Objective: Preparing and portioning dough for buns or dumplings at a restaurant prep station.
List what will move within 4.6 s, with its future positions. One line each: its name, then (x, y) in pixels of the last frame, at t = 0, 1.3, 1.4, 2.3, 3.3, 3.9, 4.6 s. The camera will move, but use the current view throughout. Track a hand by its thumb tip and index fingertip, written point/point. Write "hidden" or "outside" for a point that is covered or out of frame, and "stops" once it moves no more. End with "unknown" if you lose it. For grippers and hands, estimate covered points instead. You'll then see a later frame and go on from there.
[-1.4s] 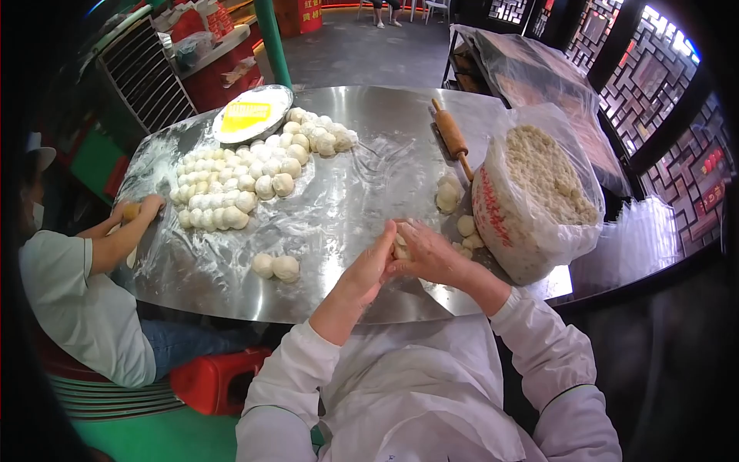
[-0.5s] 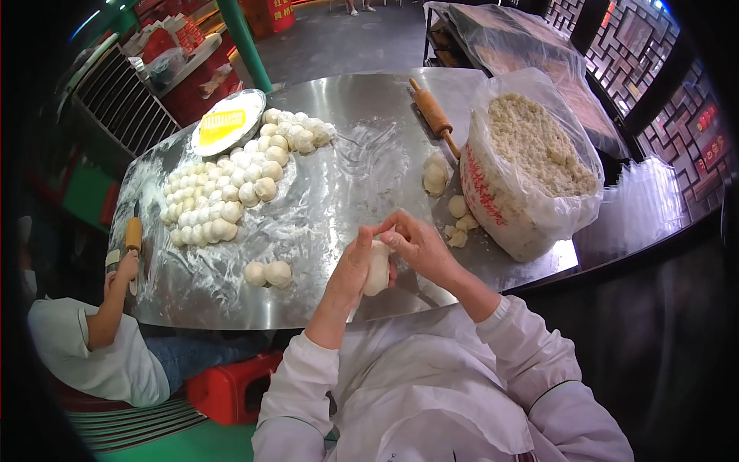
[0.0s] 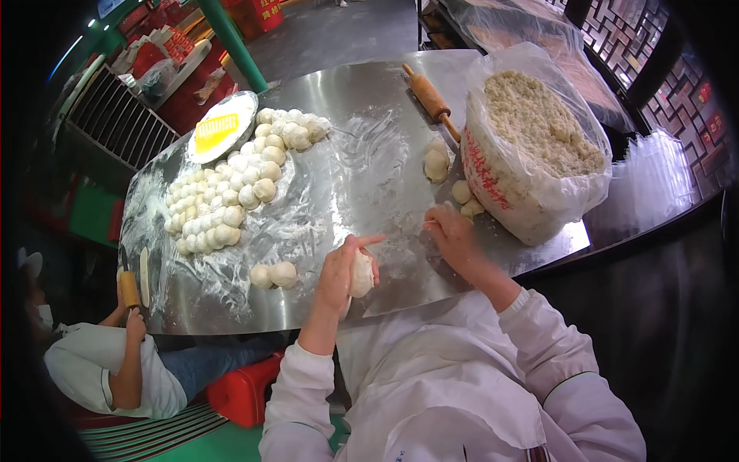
large filled dough ball: (360, 274) (302, 269) stops
white dough ball: (435, 167) (435, 167) (435, 167) (435, 167) (442, 158) (404, 205) hidden
left hand: (352, 239)/(377, 248) (607, 181)/(618, 132) (527, 190)/(539, 149) (359, 297)/(356, 280) (442, 182)/(439, 165) (405, 223)/(395, 197) (406, 213)/(403, 188)
right hand: (431, 227)/(429, 220) (476, 235)/(477, 226) (476, 233)/(477, 225) (466, 249)/(466, 237) (475, 234)/(472, 223) (468, 244)/(466, 234) (457, 226)/(453, 214)

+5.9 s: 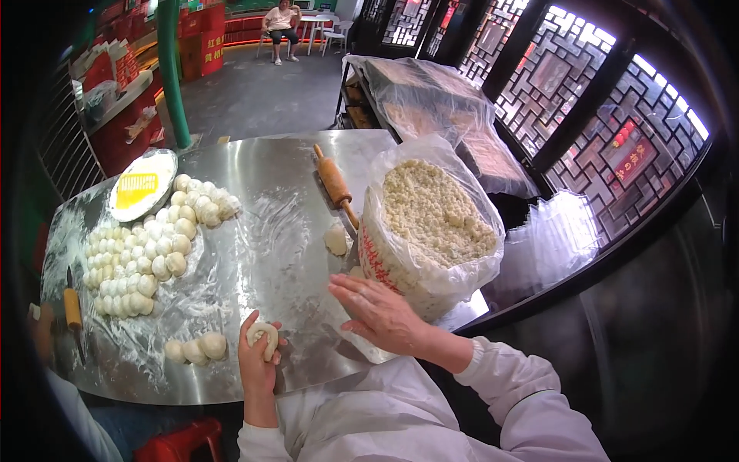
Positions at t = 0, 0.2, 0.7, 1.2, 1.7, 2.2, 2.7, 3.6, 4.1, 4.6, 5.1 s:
white dough ball: (263, 337) (277, 335) (277, 331) (276, 329) (380, 221) (421, 203) (417, 204) (423, 216) (331, 277) (313, 305) (285, 314)
left hand: (266, 338)/(260, 316) (271, 347)/(271, 315) (265, 331)/(273, 318) (276, 332)/(286, 324) (379, 212)/(384, 200) (426, 202)/(422, 200) (409, 195)/(410, 187) (410, 213)/(418, 209) (315, 266)/(333, 256) (297, 289)/(326, 293) (274, 307)/(299, 287)
right hand: (344, 327)/(334, 288) (436, 214)/(438, 199) (416, 187)/(417, 177) (410, 235)/(413, 223) (419, 228)/(420, 208) (425, 220)/(427, 207) (426, 231)/(427, 194) (411, 205)/(405, 191) (327, 277)/(322, 262) (308, 307)/(314, 291) (301, 270)/(283, 254)

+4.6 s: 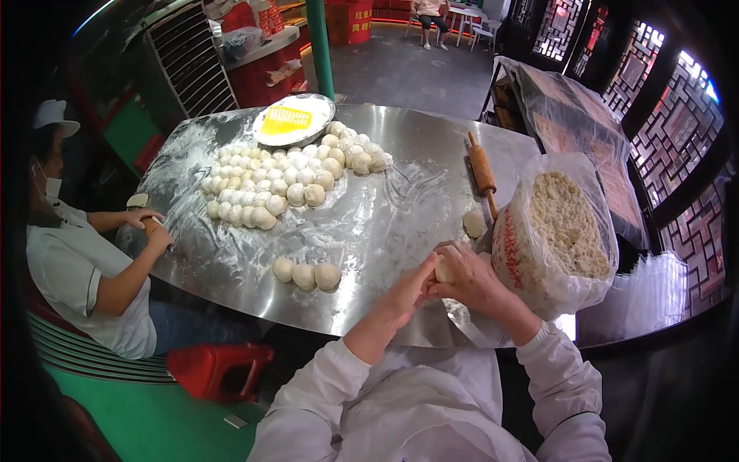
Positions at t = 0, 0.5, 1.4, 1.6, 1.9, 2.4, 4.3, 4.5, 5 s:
white dough ball: (443, 270) (427, 265) (316, 294) (246, 267) (260, 267) stops
white dough ball: (473, 223) (473, 223) (473, 223) (473, 223) (473, 223) (473, 223) (348, 220) (349, 222) (431, 257)
left hand: (430, 254)/(452, 266) (412, 259)/(435, 251) (307, 266)/(329, 268) (240, 255)/(242, 246) (256, 245)/(259, 257) (365, 227)/(362, 203) (360, 229)/(352, 220) (358, 226)/(354, 215) (432, 256)/(439, 245)
right hand: (434, 272)/(445, 260) (450, 233)/(433, 217) (448, 277)/(446, 282) (475, 293)/(472, 297) (484, 298)/(480, 299) (483, 303)/(484, 298) (477, 308)/(479, 297) (477, 307)/(479, 296) (470, 311)/(468, 298)

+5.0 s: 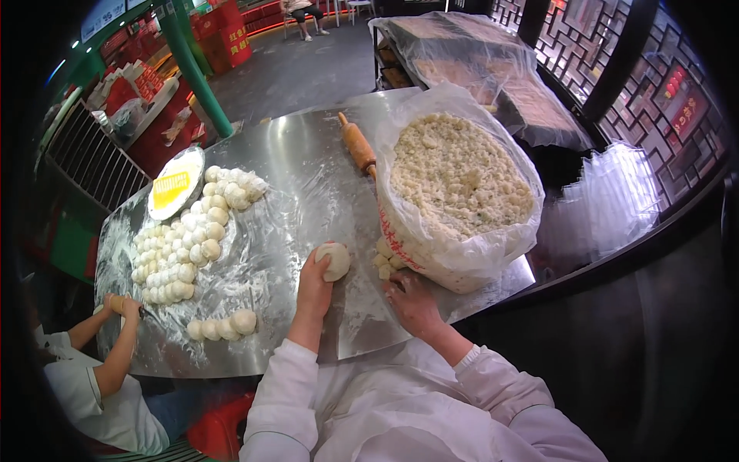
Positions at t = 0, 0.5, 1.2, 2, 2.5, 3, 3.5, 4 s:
white dough ball: (333, 261) (312, 288) (310, 289) (419, 168) (441, 164) (451, 166) (448, 172) (449, 172)
left hand: (333, 260)/(339, 244) (312, 285)/(313, 273) (313, 283)/(316, 274) (415, 154)/(421, 153) (448, 166)/(440, 153) (434, 145)/(442, 143) (437, 159)/(451, 163) (440, 171)/(453, 165)
right hand: (397, 299)/(388, 287) (459, 154)/(458, 143) (467, 157)/(470, 150) (458, 190)/(457, 160) (454, 179)/(457, 163) (442, 199)/(456, 146) (439, 185)/(443, 145) (441, 161)/(439, 155)

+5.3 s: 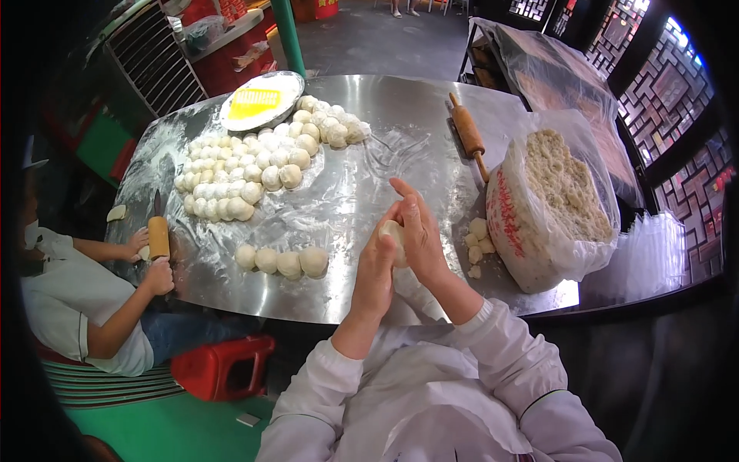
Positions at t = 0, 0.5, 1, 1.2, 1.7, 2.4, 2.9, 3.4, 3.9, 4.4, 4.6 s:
white dough ball: (394, 243) (390, 283) (228, 260) (216, 257) (230, 252) stops
white dough ball: (478, 229) (478, 229) (478, 229) (478, 229) (478, 229) (420, 242) (394, 270) (407, 268) (444, 268) (429, 277) (442, 279)
small dough lump: hidden hidden hidden hidden (485, 247) (440, 239) (444, 240) stops
left hand: (368, 226)/(397, 211) (381, 237)/(405, 249) (219, 249)/(225, 238) (214, 239)/(215, 244) (311, 216)/(303, 195) (424, 249)/(420, 228) (396, 255)/(395, 236) (420, 248)/(417, 222) (444, 270)/(433, 263) (440, 274)/(440, 264) (448, 282)/(448, 272)
right hand: (403, 205)/(396, 188) (387, 270)/(390, 260) (473, 268)/(477, 260) (490, 277)/(491, 273) (470, 283)/(476, 270) (473, 281)/(477, 274) (441, 269)/(436, 258) (465, 275)/(470, 264) (451, 287)/(455, 273) (468, 286)/(469, 276) (452, 294)/(453, 281)

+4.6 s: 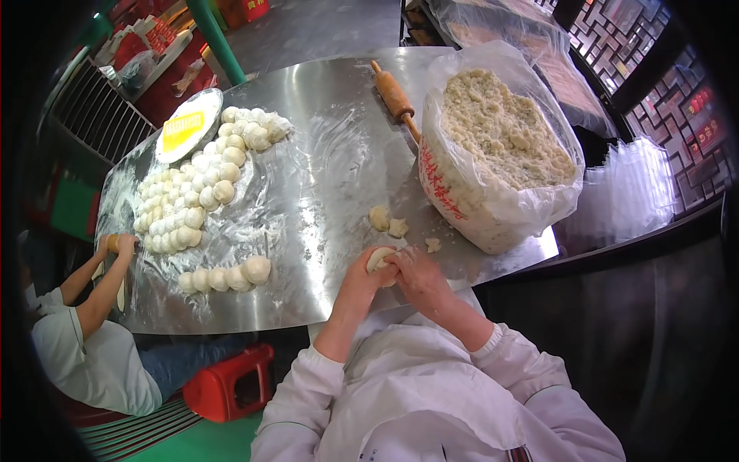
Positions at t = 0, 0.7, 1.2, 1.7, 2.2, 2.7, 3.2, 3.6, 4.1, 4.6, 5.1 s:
white dough ball: (380, 260) (346, 248) (450, 125) (498, 107) (478, 116) (501, 111) (483, 129) (422, 156) (332, 201) (217, 247) (194, 264)
left hand: (390, 261)/(390, 250) (332, 252)/(339, 233) (457, 117)/(460, 120) (494, 100)/(495, 106) (481, 112)/(478, 100) (491, 95)/(500, 97) (480, 116)/(494, 119) (449, 97)/(488, 118) (266, 174)/(308, 163) (203, 227)/(215, 220) (186, 245)/(189, 257)
right hand: (397, 272)/(393, 260) (482, 141)/(489, 131) (460, 149)/(472, 144) (500, 130)/(503, 99) (501, 126)/(499, 107) (487, 137)/(498, 87) (487, 123)/(482, 112) (463, 132)/(463, 118) (313, 207)/(317, 193) (404, 251)/(398, 228) (390, 235)/(390, 204)

